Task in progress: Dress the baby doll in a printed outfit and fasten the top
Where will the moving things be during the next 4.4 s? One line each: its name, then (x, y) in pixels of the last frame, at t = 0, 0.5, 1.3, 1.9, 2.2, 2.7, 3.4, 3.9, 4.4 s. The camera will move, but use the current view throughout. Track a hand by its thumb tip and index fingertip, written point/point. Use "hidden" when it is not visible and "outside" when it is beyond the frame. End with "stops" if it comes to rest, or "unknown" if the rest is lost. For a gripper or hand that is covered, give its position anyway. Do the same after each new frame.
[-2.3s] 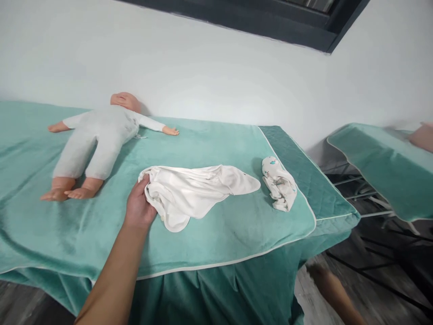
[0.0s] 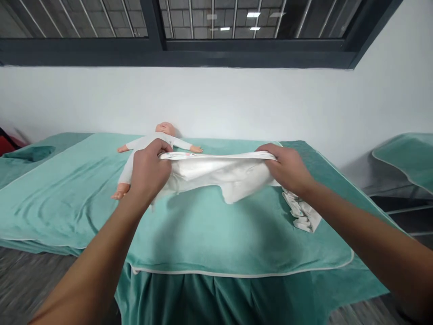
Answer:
white printed baby top: (220, 172) (226, 182) (222, 178) (220, 169) (220, 171) stops
left hand: (163, 160)/(171, 156) (195, 172)/(196, 166) (211, 161)/(201, 153) (207, 152)/(200, 142) (208, 155)/(200, 147) (210, 157)/(209, 155) (214, 161)/(208, 156) (214, 170)/(212, 164) (207, 191)/(206, 192)
right hand: (270, 159)/(255, 156) (251, 159)/(247, 156) (224, 163)/(231, 152) (228, 156)/(234, 143) (226, 158)/(233, 148) (225, 158)/(233, 151) (221, 162)/(221, 156) (217, 169)/(221, 162) (226, 194)/(227, 192)

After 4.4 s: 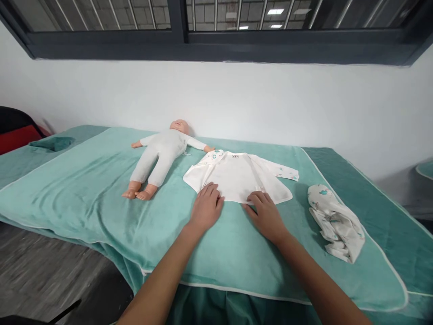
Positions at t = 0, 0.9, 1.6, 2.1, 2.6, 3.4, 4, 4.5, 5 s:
white printed baby top: (235, 177) (243, 176) (252, 178) (248, 175) (239, 179) (233, 179) (234, 180) (229, 179) (229, 179)
left hand: (222, 197)/(221, 198) (204, 174)/(203, 174) (214, 183)/(215, 179) (191, 164)/(189, 164) (218, 196)/(222, 186) (191, 182)/(189, 175) (204, 185)/(206, 183) stops
right hand: (244, 203)/(244, 201) (218, 165)/(216, 161) (229, 159)/(229, 157) (226, 157)/(227, 153) (234, 159)/(236, 156) (221, 161)/(219, 157) (212, 162)/(209, 155) (213, 160)/(214, 154) (238, 166)/(246, 161)

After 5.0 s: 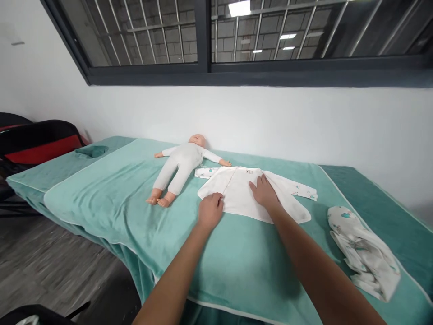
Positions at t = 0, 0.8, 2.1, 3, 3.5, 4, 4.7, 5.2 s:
baby doll: (185, 158) (186, 156) (259, 183) (260, 187) (257, 189) (254, 189) (261, 178) (261, 178)
white printed baby top: (247, 192) (247, 192) (247, 192) (231, 198) (230, 195) (229, 198) (227, 195) (274, 203)
left hand: (219, 199)/(222, 197) (176, 159)/(175, 158) (244, 183)/(242, 184) (223, 175)/(223, 175) (217, 171)/(218, 170) (225, 171)/(226, 173) (217, 174)/(216, 172) (230, 172)/(230, 170)
right hand: (252, 181)/(259, 175) (202, 143)/(208, 144) (259, 158)/(260, 154) (227, 168)/(233, 169) (228, 170)/(239, 172) (226, 171)/(232, 171) (282, 174)/(279, 176) (270, 175)/(268, 169)

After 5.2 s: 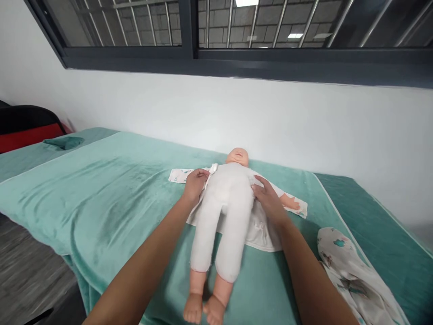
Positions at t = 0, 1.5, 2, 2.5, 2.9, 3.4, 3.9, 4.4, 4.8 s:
baby doll: (230, 188) (230, 188) (231, 180) (225, 174) (219, 176) (226, 176) (220, 197) stops
white printed baby top: (256, 217) (247, 209) (249, 215) (249, 215) (249, 211) (244, 207) (228, 187) (229, 185) (228, 193)
left hand: (207, 177)/(208, 175) (234, 183)/(238, 177) (261, 186)/(266, 183) (254, 181)/(261, 180) (247, 184)/(251, 181) (260, 180)/(261, 179) (223, 166)/(228, 162) (226, 176)/(222, 181) (225, 177)/(221, 183)
right hand: (252, 184)/(253, 176) (274, 184)/(275, 182) (301, 181)/(298, 183) (269, 190)/(270, 195) (297, 177)/(300, 189) (259, 186)/(260, 172) (227, 204)/(222, 207) (218, 216)/(215, 203) (237, 226)/(237, 231)

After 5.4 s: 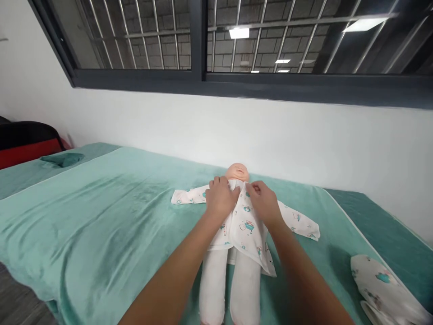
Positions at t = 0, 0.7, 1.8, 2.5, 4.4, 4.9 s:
baby doll: (234, 221) (234, 221) (234, 221) (236, 211) (235, 215) (235, 215)
white printed baby top: (237, 219) (236, 218) (232, 216) (237, 204) (236, 209) (236, 209)
white printed baby pants: (382, 292) (382, 292) (382, 292) (382, 292) outside outside
left hand: (236, 187)/(229, 186) (224, 201)/(226, 206) (182, 201)/(183, 189) (225, 205)/(214, 190) unknown
right hand: (248, 186)/(250, 192) (239, 184)/(236, 183) (258, 187)/(258, 182) (262, 210)/(266, 199) outside outside

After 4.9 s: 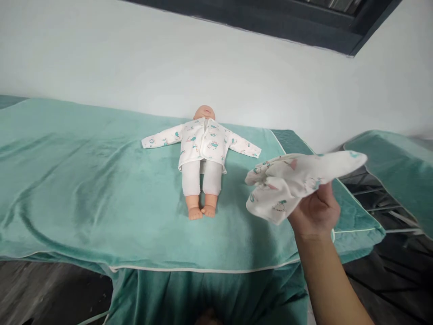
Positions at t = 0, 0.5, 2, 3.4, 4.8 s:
white printed baby pants: (291, 183) (254, 209) hidden (197, 207) (202, 228)
right hand: (323, 174)/(302, 162) (282, 178)/(257, 173) unknown

